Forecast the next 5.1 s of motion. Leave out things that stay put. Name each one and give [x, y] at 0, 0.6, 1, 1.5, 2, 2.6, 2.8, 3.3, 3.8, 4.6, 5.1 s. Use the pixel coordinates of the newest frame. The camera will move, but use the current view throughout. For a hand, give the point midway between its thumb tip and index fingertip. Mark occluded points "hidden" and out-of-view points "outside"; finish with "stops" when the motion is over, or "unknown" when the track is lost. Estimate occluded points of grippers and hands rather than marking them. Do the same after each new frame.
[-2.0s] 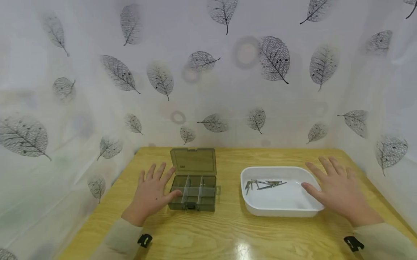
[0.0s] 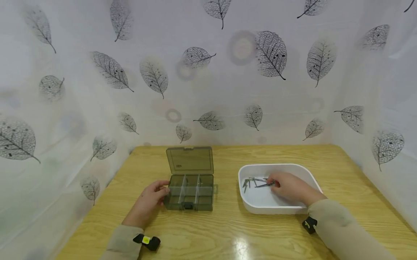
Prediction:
long metal nail: [264, 186] [264, 186] [266, 191] [268, 181] [236, 180] [207, 189] [207, 189] hidden hidden hidden hidden
right hand: [269, 188] [269, 190] [271, 192] [275, 186] [243, 185] [216, 193] [215, 194] [212, 193] [244, 184] [269, 188] [272, 193]

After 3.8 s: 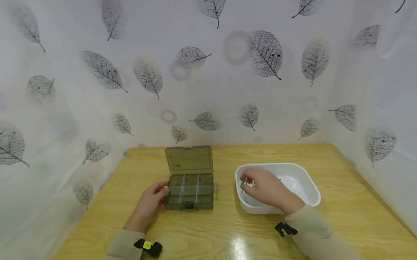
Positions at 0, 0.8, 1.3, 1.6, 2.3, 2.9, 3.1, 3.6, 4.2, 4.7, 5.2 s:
long metal nail: [261, 185] [261, 185] [262, 190] [263, 193] [264, 182] [240, 180] [229, 183] [208, 189] hidden hidden hidden
right hand: [241, 184] [266, 187] [269, 193] [271, 195] [272, 187] [250, 185] [238, 187] [215, 194] [211, 190] [225, 185] [252, 179]

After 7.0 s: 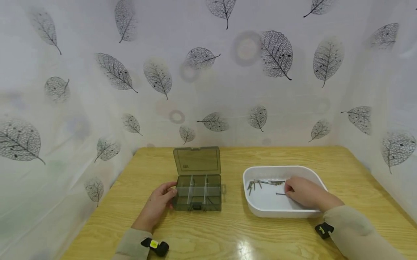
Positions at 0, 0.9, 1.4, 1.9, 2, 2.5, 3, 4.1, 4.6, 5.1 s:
long metal nail: [282, 194] [269, 181] [242, 183] [218, 188] [216, 190] [211, 199] hidden hidden hidden hidden
right hand: [287, 195] [274, 186] [248, 187] [225, 192] [223, 193] [214, 195] [218, 190] [266, 182] [273, 190] [277, 194]

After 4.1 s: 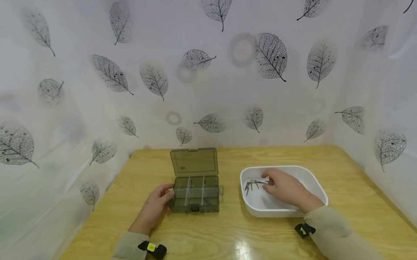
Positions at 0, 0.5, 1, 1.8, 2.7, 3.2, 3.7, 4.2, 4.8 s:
long metal nail: [263, 182] [264, 182] [266, 188] [271, 194] [247, 182] [219, 189] [211, 182] [208, 182] hidden
right hand: [262, 182] [270, 189] [274, 193] [279, 197] [255, 186] [225, 192] [214, 186] [211, 182] [217, 182]

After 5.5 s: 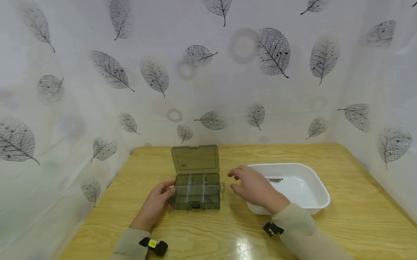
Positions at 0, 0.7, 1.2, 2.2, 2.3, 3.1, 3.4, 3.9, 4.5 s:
long metal nail: [264, 180] [264, 180] [263, 180] [265, 180] [266, 180] [269, 190] [271, 189] [257, 183] [217, 181]
right hand: [230, 181] [263, 185] [266, 187] [273, 187] [273, 187] [276, 194] [277, 194] [259, 185] [222, 181]

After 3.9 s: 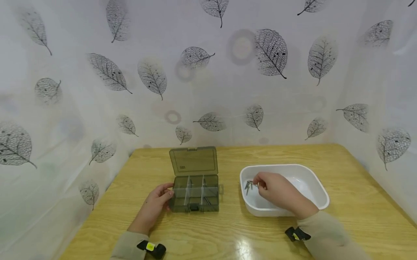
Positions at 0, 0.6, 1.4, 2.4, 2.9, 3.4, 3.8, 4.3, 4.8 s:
long metal nail: [255, 185] [215, 182] hidden hidden hidden hidden hidden hidden hidden
long metal nail: hidden [273, 180] [273, 180] [273, 180] [273, 180] [277, 187] [278, 187] [270, 179] [236, 178]
right hand: [258, 187] [220, 183] [214, 180] [261, 178] [279, 184] [285, 191] [288, 192] [279, 188] [247, 184]

